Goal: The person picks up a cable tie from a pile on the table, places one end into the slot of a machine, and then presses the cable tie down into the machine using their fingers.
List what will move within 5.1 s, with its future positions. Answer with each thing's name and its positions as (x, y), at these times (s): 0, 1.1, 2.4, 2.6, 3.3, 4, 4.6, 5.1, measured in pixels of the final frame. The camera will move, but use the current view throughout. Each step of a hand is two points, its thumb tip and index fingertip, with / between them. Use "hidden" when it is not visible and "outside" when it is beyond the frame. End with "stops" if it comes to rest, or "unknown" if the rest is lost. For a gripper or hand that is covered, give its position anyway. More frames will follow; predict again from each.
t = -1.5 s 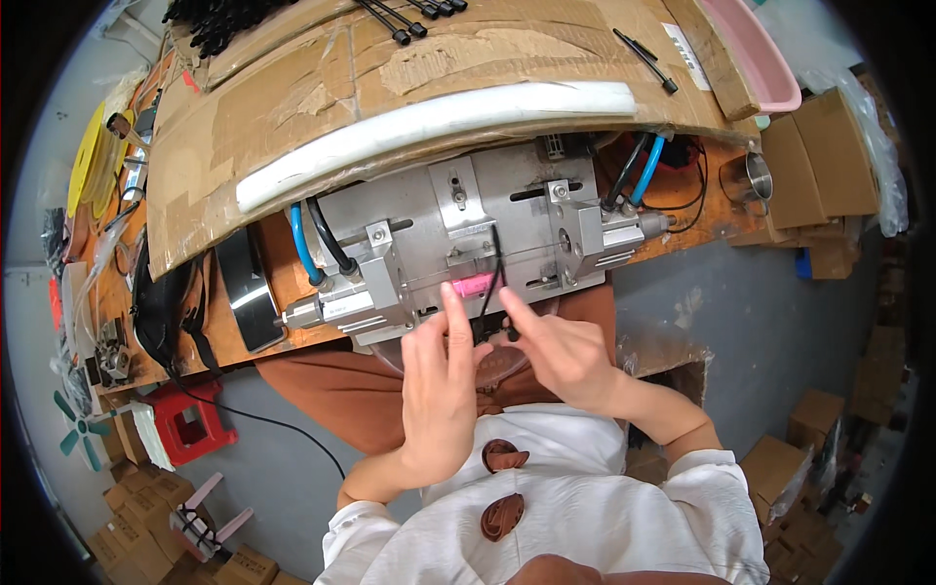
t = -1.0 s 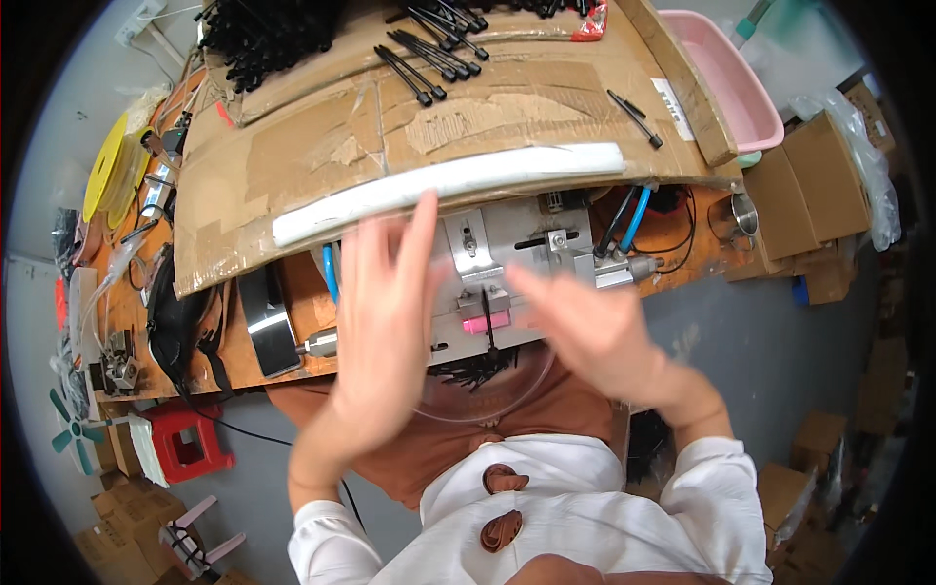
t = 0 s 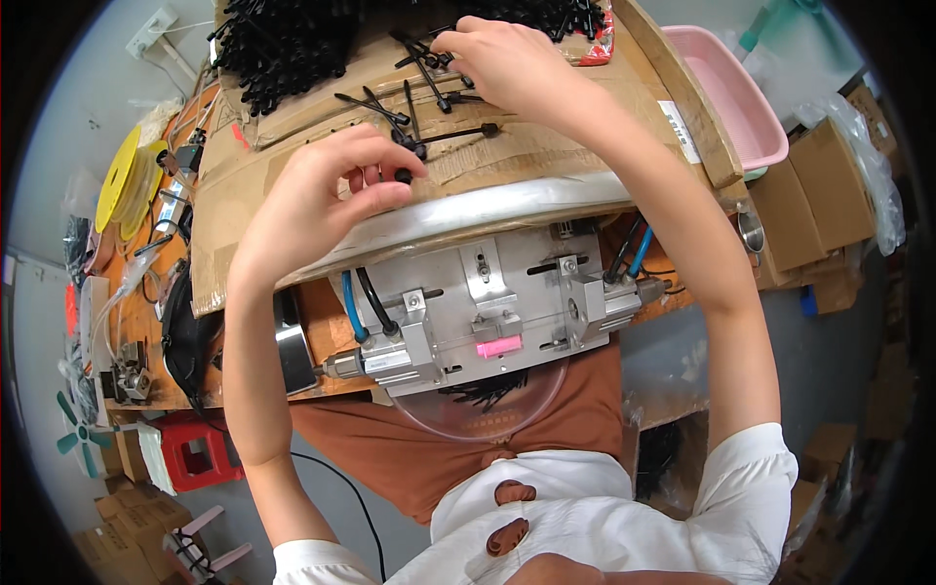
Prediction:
black cable tie: (401, 164) (340, 120) hidden hidden hidden hidden hidden hidden
black cable tie: (436, 53) (551, 71) (498, 336) (498, 336) hidden hidden hidden hidden
black cable tie: hidden (363, 166) (374, 152) (373, 172) (498, 327) (500, 346) hidden hidden
black cable tie: hidden hidden (419, 159) (419, 159) (419, 159) (406, 135) (488, 333) (497, 325)
black cable tie: hidden hidden hidden hidden hidden (456, 93) (637, 104) (663, 150)
left hand: (398, 195)/(411, 173) (330, 178)/(343, 150) (346, 193)/(355, 175) (350, 214)/(360, 201) (500, 392)/(502, 339) (402, 191)/(395, 177) (506, 394)/(497, 341) (499, 392)/(500, 336)
right hand: (455, 66)/(449, 55) (537, 85)/(539, 68) (507, 394)/(505, 346) (505, 394)/(501, 343) (483, 113)/(478, 111) (491, 92)/(484, 83) (664, 129)/(641, 113) (651, 223)/(649, 196)

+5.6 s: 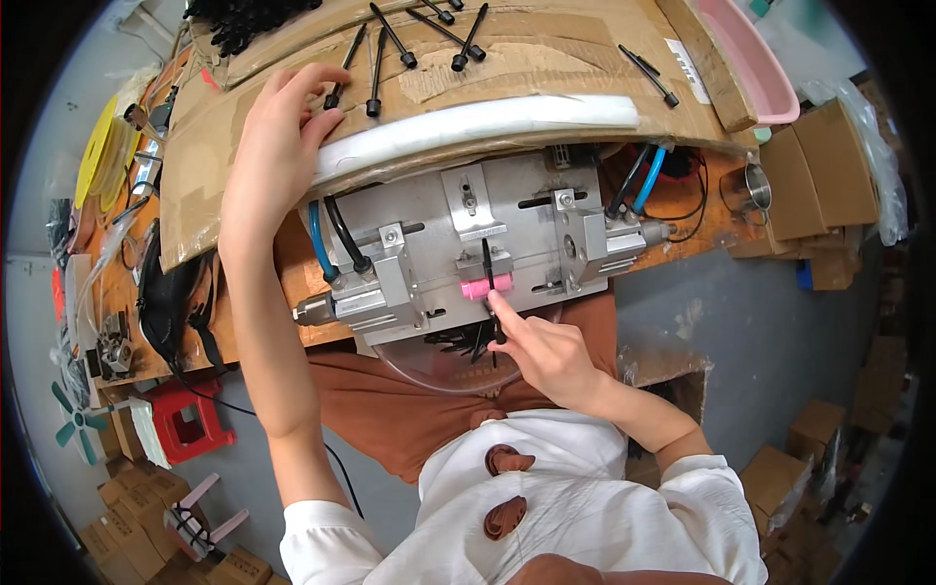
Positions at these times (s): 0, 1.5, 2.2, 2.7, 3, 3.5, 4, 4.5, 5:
black cable tie: (377, 73) (377, 72) (486, 267) (494, 299) hidden hidden hidden hidden hidden
black cable tie: (471, 37) (483, 275) hidden hidden hidden hidden hidden hidden hidden
black cable tie: (446, 34) (446, 34) (446, 23) (506, 271) (486, 272) hidden hidden hidden hidden
black cable tie: (392, 35) (392, 35) (392, 35) (392, 35) (390, 20) (488, 267) (498, 288) hidden hidden
black cable tie: hidden hidden hidden hidden hidden hidden outside (382, 11) (380, 43)
left hand: (325, 114)/(331, 80) (368, 117)/(370, 99) (494, 346)/(499, 289) (424, 115)/(412, 58) (410, 75)/(402, 57) (487, 352)/(492, 287) (471, 214)/(478, 140) (403, 27)/(403, 11) (369, 60)/(379, 44)
right hand: (497, 346)/(495, 290) (503, 344)/(495, 294) (498, 36)/(489, 33) (521, 338)/(518, 298) (506, 338)/(496, 295) (541, 333)/(559, 280) (565, 173)/(557, 129) outside (487, 2)/(469, 2)

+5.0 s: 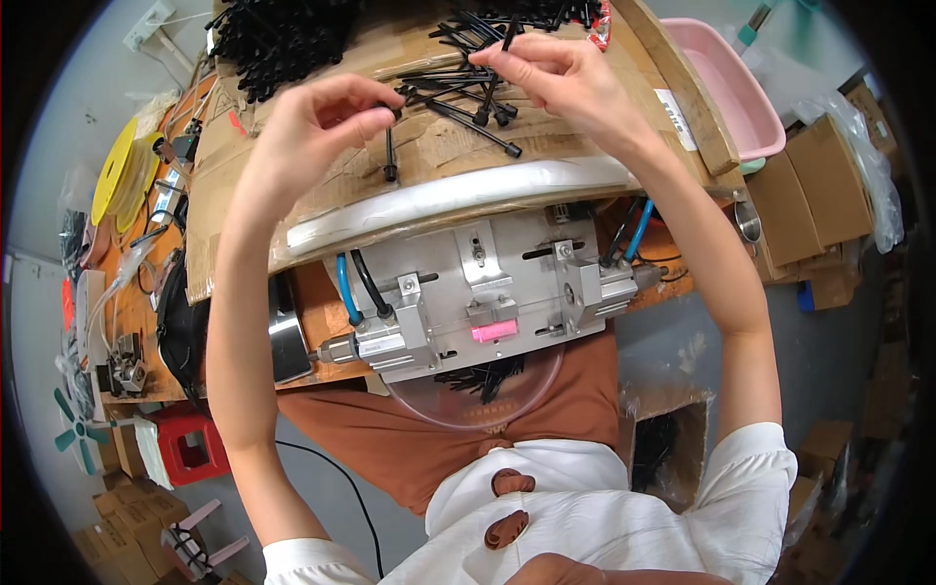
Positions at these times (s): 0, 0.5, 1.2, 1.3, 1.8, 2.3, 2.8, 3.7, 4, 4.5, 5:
black cable tie: (396, 111) (405, 179) (492, 311) (491, 312) hidden hidden hidden hidden hidden hidden hidden
black cable tie: (507, 41) (581, 78) (637, 146) (632, 202) (489, 315) hidden hidden hidden hidden hidden hidden
black cable tie: hidden (407, 145) (407, 145) (407, 145) (408, 132) (489, 320) (493, 346) hidden hidden hidden hidden
black cable tie: (389, 146) (389, 146) (389, 146) (389, 146) (389, 146) (389, 146) (389, 146) (392, 203) (487, 309) (490, 309) (502, 338)
black cable tie: hidden (478, 135) (478, 135) (478, 135) (478, 135) (463, 123) (608, 177) (499, 313) hidden hidden hidden
left hand: (385, 123)/(393, 106) (410, 283)/(410, 223) (490, 381)/(496, 325) (488, 380)/(498, 323) (407, 179)/(411, 152) (498, 386)/(494, 338) (472, 339)/(477, 280) (406, 279)/(401, 223) (496, 389)/(497, 333) (491, 385)/(495, 324) (508, 235)/(504, 182)
right hand: (489, 67)/(473, 65) (562, 88)/(547, 74) (645, 225)/(642, 188) (604, 300)/(619, 255) (496, 381)/(492, 336) (499, 91)/(486, 77) (608, 249)/(602, 219) (520, 379)/(509, 332) (542, 371)/(550, 322) (553, 372)/(561, 327) (596, 201)/(586, 165)

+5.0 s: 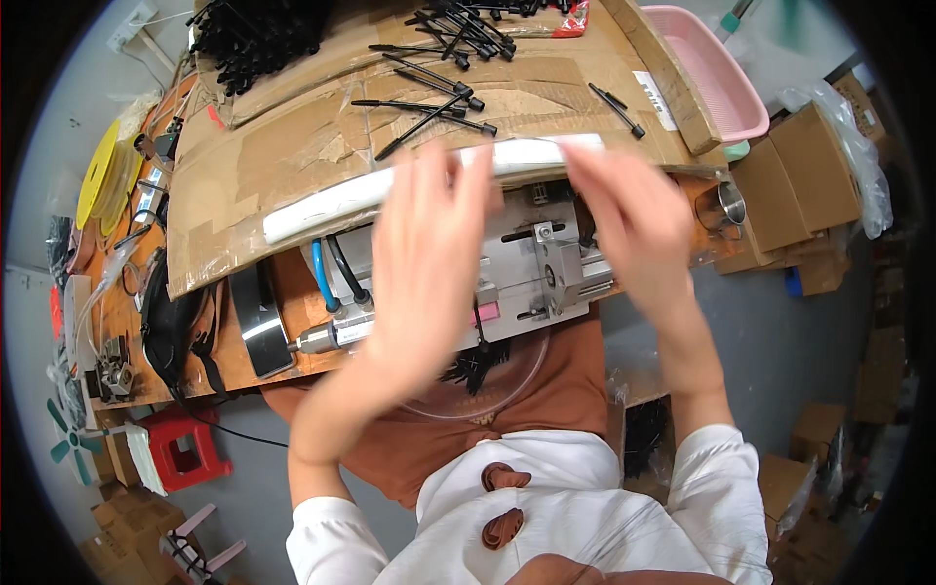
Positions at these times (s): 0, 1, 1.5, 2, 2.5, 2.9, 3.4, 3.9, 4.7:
black cable tie: (421, 124) (311, 139) (457, 294) (468, 294) hidden hidden hidden hidden hidden
black cable tie: hidden (440, 22) (559, 66) (596, 52) (478, 45) (478, 45) hidden hidden hidden
black cable tie: hidden hidden (393, 126) (393, 126) (403, 140) (294, 102) (457, 296) (466, 296) hidden
black cable tie: hidden hidden hidden hidden hidden (493, 46) (603, 71) (612, 172) (473, 311)
left hand: (480, 217)/(474, 163) (302, 172)/(310, 154) (465, 376)/(465, 319) (466, 372)/(470, 308) (419, 153)/(404, 128) (276, 161)/(278, 145) (470, 381)/(470, 322) (465, 374)/(475, 311) (277, 138)/(273, 122)
right hand: (569, 179)/(557, 142) (431, 56)/(431, 49) (553, 33)/(524, 9) (600, 71)/(587, 56) (500, 99)/(499, 88) (503, 60)/(503, 32) (643, 91)/(614, 73) (584, 261)/(594, 222) (493, 320)/(469, 262)

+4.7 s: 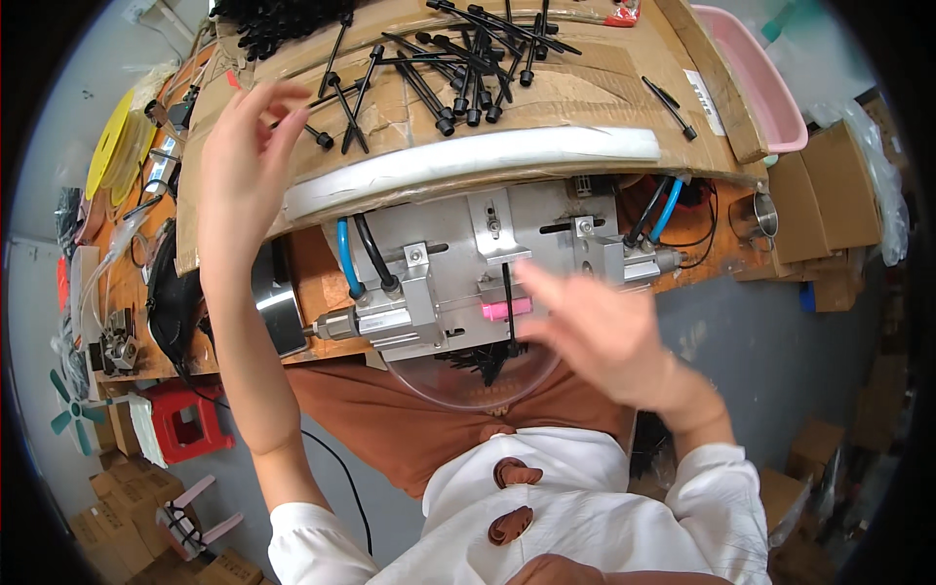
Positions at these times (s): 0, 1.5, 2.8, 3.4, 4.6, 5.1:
left hand: (303, 104)/(299, 86) (464, 382)/(463, 320) (459, 372)/(445, 307) (283, 138)/(298, 100) (312, 122)/(321, 95) (404, 125)/(427, 88)
right hand: (527, 314)/(510, 252) outside (510, 362)/(504, 309) (425, 27)/(423, 21) (737, 41)/(730, 37) (685, 8)/(689, 12)

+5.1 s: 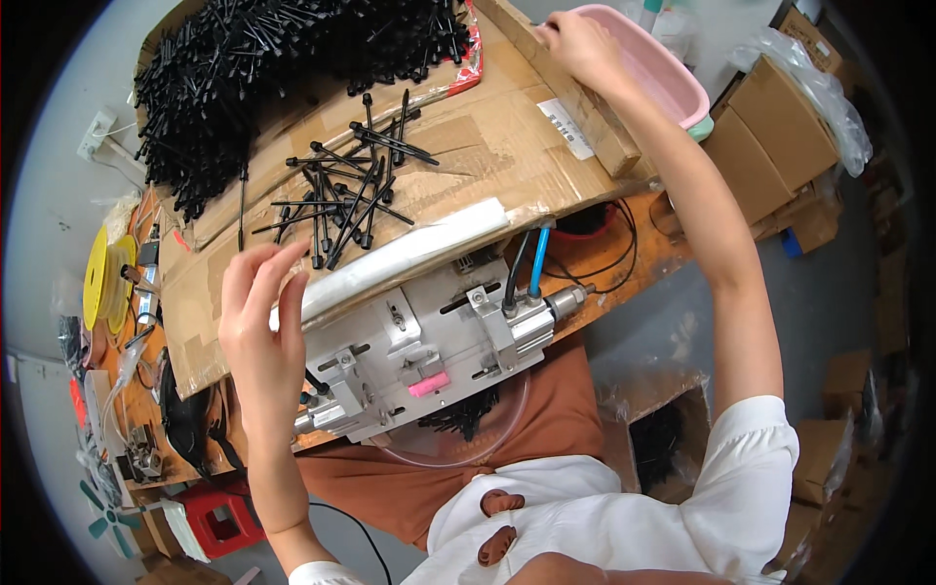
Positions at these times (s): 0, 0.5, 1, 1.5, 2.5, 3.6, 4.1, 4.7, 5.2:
black cable tie: hidden hidden (297, 235) (262, 232) (428, 357) hidden hidden hidden hidden
black cable tie: hidden hidden (304, 196) (339, 112) (496, 149) (428, 379) (428, 379) hidden hidden
black cable tie: hidden hidden hidden hidden (312, 261) (285, 300) (411, 373) (420, 366) hidden
black cable tie: hidden hidden hidden hidden hidden hidden hidden (532, 170) (433, 364)
left hand: (294, 275)/(299, 244) (248, 321)/(250, 297) (314, 245)/(303, 237) (228, 247)/(241, 232) (448, 417)/(432, 373) (301, 349)/(296, 307) (450, 430)/(428, 392) (454, 419)/(434, 376) (348, 232)/(348, 215)
right hand: (549, 26)/(558, 28) (609, 16)/(611, 7) (326, 202)/(334, 184) (382, 113)/(383, 100) (556, 158)/(524, 157) (452, 393)/(415, 355) (349, 111)/(350, 95) (527, 257)/(526, 219) (461, 424)/(436, 384)

